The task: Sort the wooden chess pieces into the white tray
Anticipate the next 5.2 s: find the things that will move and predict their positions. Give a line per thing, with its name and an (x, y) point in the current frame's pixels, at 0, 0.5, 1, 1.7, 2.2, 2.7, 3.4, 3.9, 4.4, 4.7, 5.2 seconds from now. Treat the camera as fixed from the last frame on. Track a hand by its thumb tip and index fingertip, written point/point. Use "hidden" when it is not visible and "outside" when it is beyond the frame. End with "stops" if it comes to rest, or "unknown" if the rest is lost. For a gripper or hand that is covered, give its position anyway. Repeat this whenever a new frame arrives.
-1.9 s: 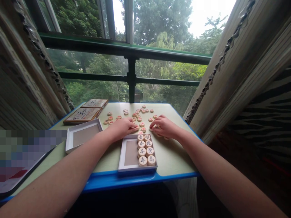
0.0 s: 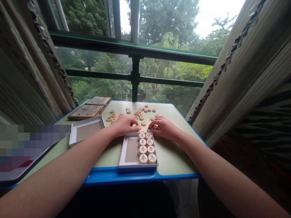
left hand: (141, 128)/(138, 127) (138, 125)/(137, 123) (138, 126)/(137, 124) (134, 118)/(130, 114) (130, 112)/(129, 114) (124, 119)/(125, 111) (114, 132)/(127, 117) (125, 117)/(127, 116) (131, 111)/(130, 110) (129, 112)/(127, 110) (135, 116)/(133, 113)
right hand: (149, 130)/(149, 129) (150, 130)/(148, 129) (154, 128)/(149, 125) (156, 119)/(157, 116) (158, 140)/(154, 118) (150, 126)/(148, 121) (160, 133)/(165, 134) (157, 125)/(163, 130) (156, 124)/(162, 130) stops

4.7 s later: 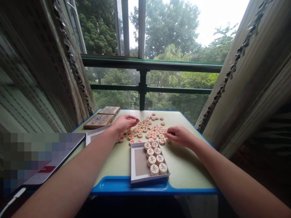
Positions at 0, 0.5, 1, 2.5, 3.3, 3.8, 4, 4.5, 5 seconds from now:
left hand: (137, 121)/(136, 119) (144, 125)/(142, 122) (134, 116)/(134, 117) (141, 128)/(141, 128) (133, 129)/(135, 130) (135, 129)/(137, 126) (130, 130)/(130, 129) (132, 136)/(132, 134) (128, 130)/(129, 130)
right hand: (165, 133)/(171, 139) (166, 132)/(172, 138) (167, 130)/(167, 132) (162, 128)/(163, 127) (165, 124)/(167, 125) (167, 122)/(169, 124) stops

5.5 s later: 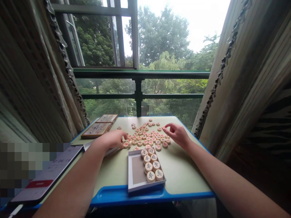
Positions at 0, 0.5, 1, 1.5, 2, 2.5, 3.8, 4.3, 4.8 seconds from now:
round wooden chess piece with red character: hidden hidden hidden hidden hidden hidden (158, 133) (144, 131) (136, 152)
round wooden chess piece with red character: hidden hidden hidden hidden hidden (148, 130) (141, 129) (140, 127) (137, 125)
left hand: (121, 147)/(126, 140) (129, 140)/(131, 139) (140, 139)/(143, 140) (146, 136)/(148, 134) (148, 134)/(148, 132) (148, 129)/(148, 129) (140, 127)/(141, 128) (141, 125)/(140, 126) (136, 122)/(136, 124)
right hand: (163, 129)/(165, 129) (163, 130)/(165, 131) (163, 131)/(165, 131) (163, 132)/(164, 133) (161, 131)/(162, 130) (155, 133)/(153, 129) (157, 132)/(158, 131) (143, 131)/(144, 129) (134, 154)/(133, 151)

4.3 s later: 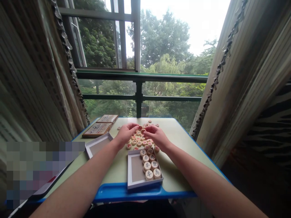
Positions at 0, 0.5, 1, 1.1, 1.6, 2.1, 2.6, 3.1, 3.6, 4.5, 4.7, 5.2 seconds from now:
round wooden chess piece with red character: (144, 132) (135, 151) (132, 156) (132, 156) (131, 157) (130, 156) (129, 157) (129, 157) (129, 157) (129, 157) hidden hidden
round wooden chess piece with red character: (140, 128) (137, 126) (138, 126) (138, 125) (138, 126) (138, 126) (138, 127) (140, 131) (132, 154) stops
left hand: (141, 126)/(140, 127) (136, 123)/(136, 125) (137, 123)/(137, 125) (137, 123)/(137, 125) (137, 123)/(138, 125) (137, 124)/(138, 125) (138, 125)/(138, 126) (141, 131)/(140, 130) (131, 122)/(131, 124) (133, 125)/(133, 128) (135, 131)/(135, 134) (135, 130)/(136, 133)
right hand: (142, 132)/(143, 130) (134, 154)/(133, 151) (132, 158)/(132, 154) (131, 157)/(132, 155) (129, 162)/(132, 159) (129, 158)/(132, 156) (139, 134)/(142, 137) (140, 134)/(140, 130) (131, 157)/(134, 153) (134, 149)/(134, 147) (151, 132)/(150, 133) (159, 138)/(160, 139)

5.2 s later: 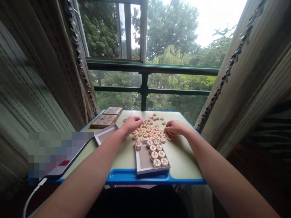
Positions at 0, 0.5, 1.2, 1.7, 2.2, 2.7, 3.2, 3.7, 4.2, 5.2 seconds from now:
round wooden chess piece with red character: hidden hidden hidden hidden hidden hidden (163, 127) (162, 129) (145, 142) (141, 155)
left hand: (143, 122)/(143, 125) (149, 124)/(147, 123) (151, 123)/(149, 127) (146, 125)/(150, 127) (147, 132)/(147, 132) (142, 126)/(142, 127) (139, 123)/(140, 119) (144, 128)/(141, 131) (142, 121)/(140, 126) (145, 122)/(141, 127)
right hand: (166, 130)/(167, 131) (153, 123)/(153, 121) (151, 128)/(149, 123) (149, 129)/(149, 125) (165, 126)/(166, 125) (165, 123)/(162, 120) (161, 126)/(160, 126) (161, 128)/(161, 128) (145, 143)/(142, 141) (140, 156)/(140, 156)

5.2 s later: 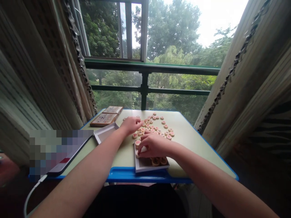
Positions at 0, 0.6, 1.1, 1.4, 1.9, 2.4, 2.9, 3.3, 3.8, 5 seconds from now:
white tray: (151, 157) (151, 157) (151, 157) (151, 157) (151, 157) (152, 151) stops
round wooden chess piece with red character: hidden hidden hidden hidden hidden hidden (165, 126) (151, 128) (140, 143) (141, 144)
left hand: (144, 122)/(140, 126) (146, 123)/(141, 127) (147, 123)/(142, 127) (146, 122)/(140, 127) (145, 122)/(137, 128) (143, 121)/(136, 127) (140, 129)/(146, 128) (137, 128)/(144, 129) (137, 123)/(144, 122) (140, 124)/(144, 125)
right hand: (139, 155)/(139, 155) (139, 153)/(139, 152) (139, 153)/(139, 152) (141, 154)/(137, 146) (151, 177)/(134, 138) (151, 168)/(138, 136) (165, 127)/(164, 126) (151, 130)/(151, 128) (141, 146)/(140, 144) (141, 147)/(141, 145)

